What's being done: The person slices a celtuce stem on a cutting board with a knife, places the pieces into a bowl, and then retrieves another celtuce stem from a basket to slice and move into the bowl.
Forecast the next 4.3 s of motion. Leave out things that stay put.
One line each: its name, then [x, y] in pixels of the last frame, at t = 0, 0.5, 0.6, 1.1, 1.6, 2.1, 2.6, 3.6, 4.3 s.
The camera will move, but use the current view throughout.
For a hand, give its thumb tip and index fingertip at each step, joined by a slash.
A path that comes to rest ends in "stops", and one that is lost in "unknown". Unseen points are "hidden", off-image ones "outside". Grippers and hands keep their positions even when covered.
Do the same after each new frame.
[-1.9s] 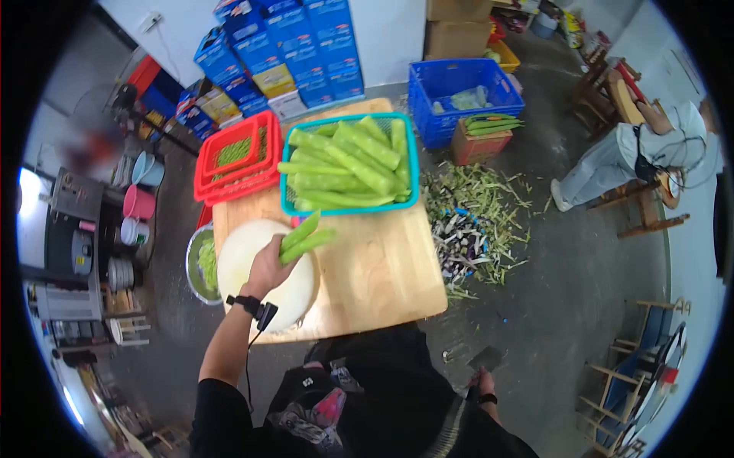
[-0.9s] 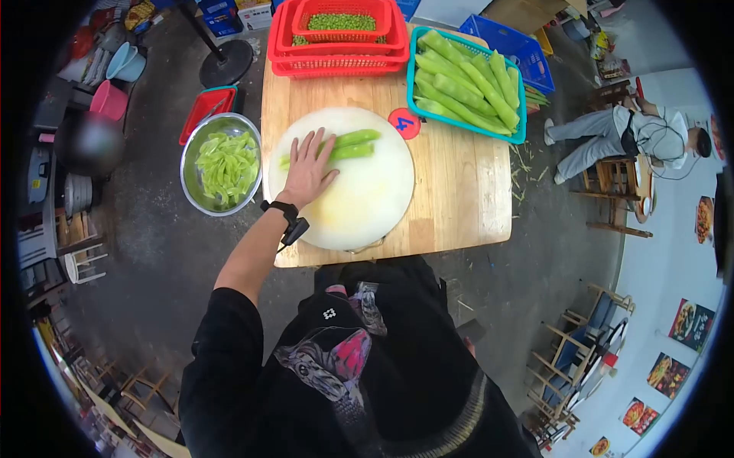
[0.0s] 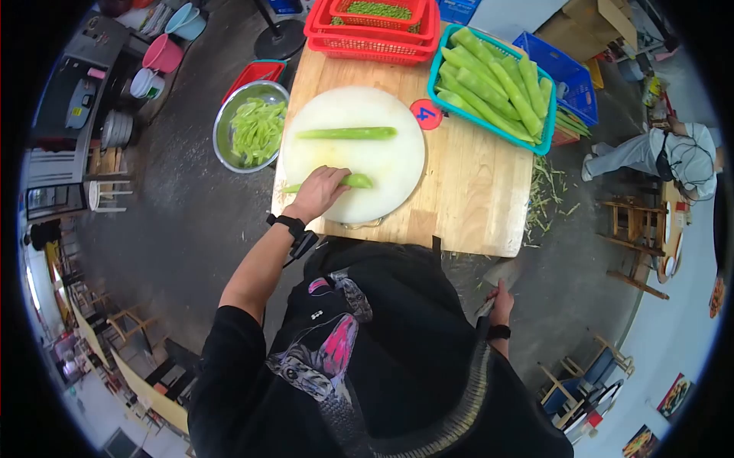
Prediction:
steel cleaver knife: [500, 278] [536, 276] [537, 264] [415, 197] [388, 187] [360, 182] [362, 184] [362, 178] [366, 187]
right hand: [501, 280]/[496, 291] [525, 285]/[518, 290] [523, 278]/[517, 285] [435, 235]/[436, 227] [405, 207]/[407, 199] [396, 207]/[397, 199] [398, 210]/[398, 204] [395, 203]/[398, 199] [400, 211]/[402, 207]

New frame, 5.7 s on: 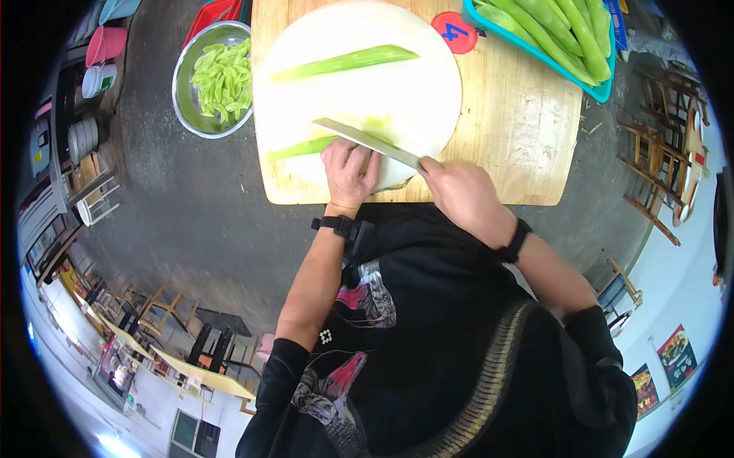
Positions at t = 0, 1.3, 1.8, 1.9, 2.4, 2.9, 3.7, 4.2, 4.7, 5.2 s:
steel cleaver knife: [374, 144] [380, 151] [382, 151] [381, 150] [384, 150] [361, 132] [379, 148] [362, 135] [373, 150] [356, 139]
right hand: [424, 174]/[429, 170] [435, 181]/[443, 178] [443, 183]/[446, 177] [440, 183]/[445, 177] [443, 183]/[447, 179] [411, 161]/[421, 161] [440, 181]/[443, 179] [409, 162]/[422, 164] [440, 185]/[440, 180] [409, 166]/[418, 166]

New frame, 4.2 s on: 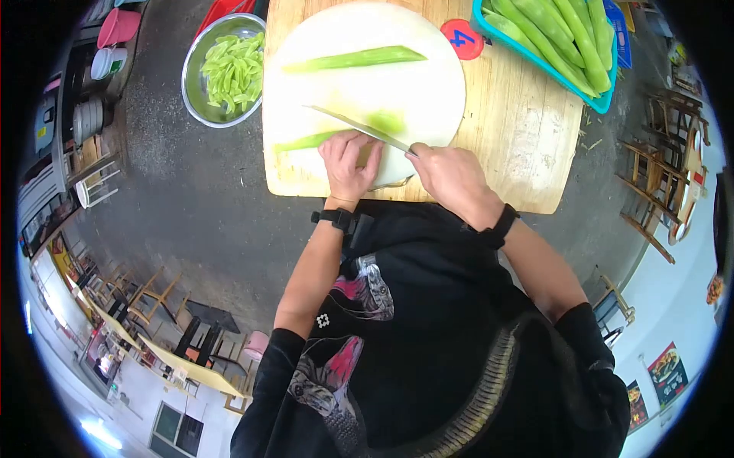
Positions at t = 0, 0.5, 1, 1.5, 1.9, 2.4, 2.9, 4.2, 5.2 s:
steel cleaver knife: [367, 129] [377, 144] [361, 133] [369, 142] [375, 145] [359, 137] [366, 146] [353, 132] [362, 143]
left hand: [375, 146]/[370, 140] [370, 150]/[366, 140] [373, 148]/[369, 142] [368, 150]/[363, 143] [366, 150]/[363, 145] [367, 149]/[364, 144] [360, 152]/[358, 145] [363, 149]/[360, 142] [357, 151]/[353, 144]
right hand: [412, 158]/[424, 161] [441, 182]/[441, 178] [411, 163]/[419, 164] [419, 172]/[432, 173] [426, 178]/[438, 180] [409, 166]/[421, 169] [418, 174]/[429, 174] [400, 160]/[411, 162] [417, 175]/[426, 175]

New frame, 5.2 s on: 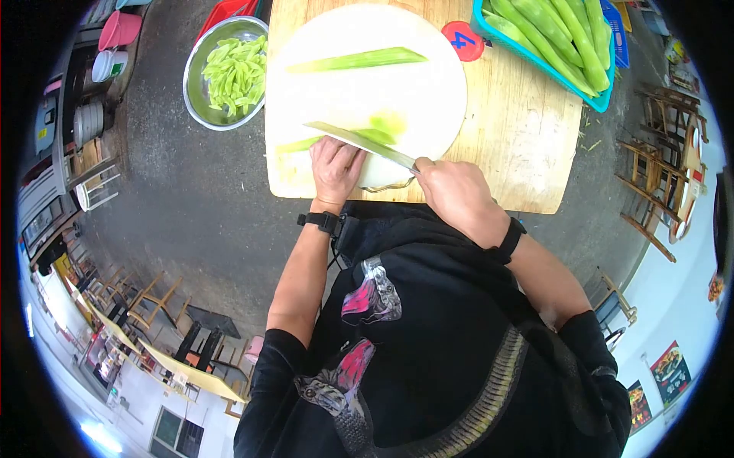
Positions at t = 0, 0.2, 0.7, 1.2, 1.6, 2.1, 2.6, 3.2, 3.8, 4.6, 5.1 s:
peeled celtuce stem: [319, 142] [319, 143] [317, 142] [318, 143] [319, 143] [315, 144] [326, 140] [332, 138] stops
steel cleaver knife: [366, 143] [374, 146] [352, 132] [358, 141] [364, 144] [339, 132] [382, 110] [387, 147] [373, 142] [377, 144] [353, 125]
right hand: [420, 174]/[430, 175] [430, 178]/[436, 179] [393, 154]/[407, 155] [409, 171]/[422, 171] [419, 176]/[428, 175] [385, 154]/[399, 156] [418, 142]/[428, 151] [418, 174]/[428, 176] [423, 180]/[428, 177] [426, 181]/[436, 182] [402, 152]/[408, 153]

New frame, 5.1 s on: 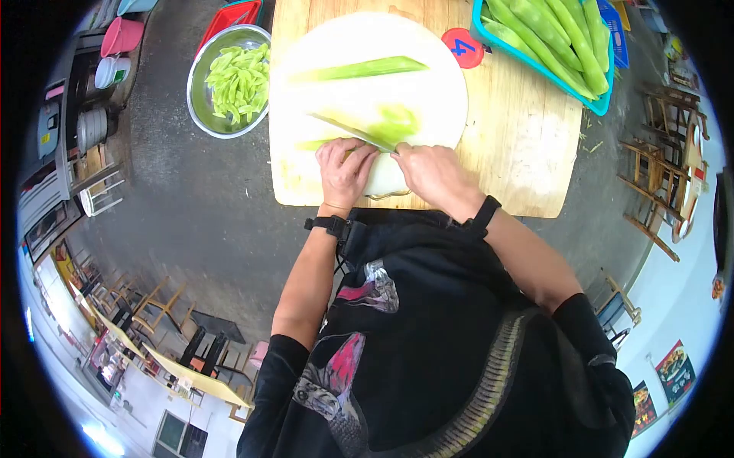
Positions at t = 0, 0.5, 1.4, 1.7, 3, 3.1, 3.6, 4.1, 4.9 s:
steel cleaver knife: [357, 134] [371, 149] [375, 152] [380, 156] [367, 156] [367, 153] [369, 153] [373, 155] [374, 144]
right hand: [405, 161]/[411, 161] [419, 180]/[431, 182] [435, 189]/[435, 184] [429, 188]/[439, 189] [417, 189]/[426, 189] [417, 188]/[426, 188] [417, 187]/[426, 188] [431, 193]/[433, 187] [415, 173]/[428, 175]

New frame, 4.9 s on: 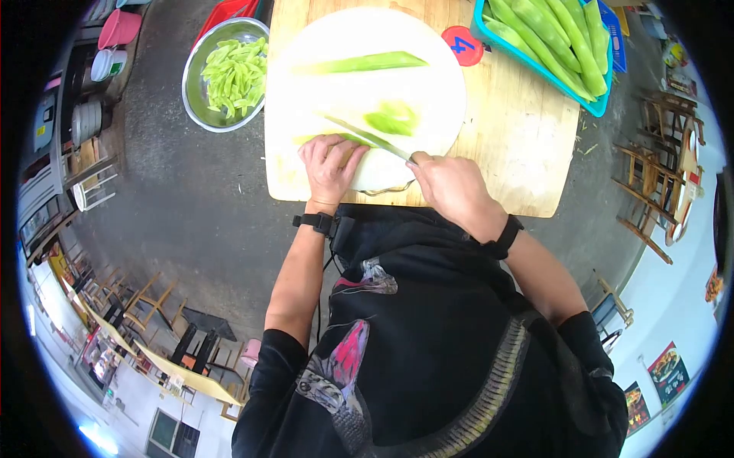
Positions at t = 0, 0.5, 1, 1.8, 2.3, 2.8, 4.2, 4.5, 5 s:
steel cleaver knife: [372, 139] [363, 149] [363, 150] [364, 137] [354, 150] [358, 150] [348, 146] stops
right hand: [413, 168]/[425, 171] [413, 181]/[421, 180] [416, 182]/[424, 182] [406, 167]/[419, 169] [409, 180]/[417, 179] [413, 181]/[418, 177] [399, 175]/[408, 174] [400, 176]/[409, 176] [405, 179]/[414, 178]

